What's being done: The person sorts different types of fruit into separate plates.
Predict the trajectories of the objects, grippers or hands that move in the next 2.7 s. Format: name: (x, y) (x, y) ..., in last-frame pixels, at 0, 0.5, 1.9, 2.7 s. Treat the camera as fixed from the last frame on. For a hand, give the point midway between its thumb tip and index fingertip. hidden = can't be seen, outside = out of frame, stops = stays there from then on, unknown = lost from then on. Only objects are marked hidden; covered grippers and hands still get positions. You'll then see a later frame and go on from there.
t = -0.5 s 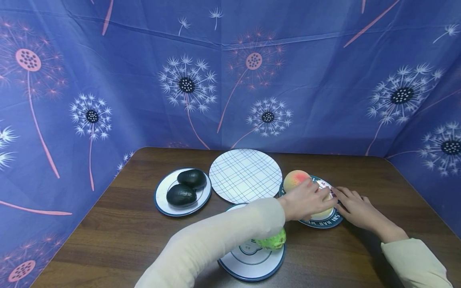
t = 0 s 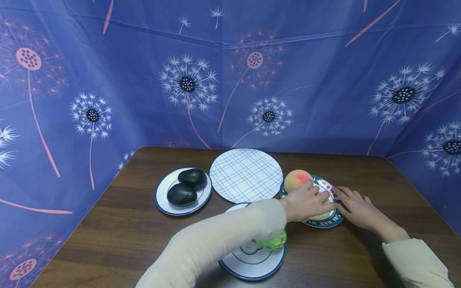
left hand: (329, 217) (329, 217) (322, 210) unknown

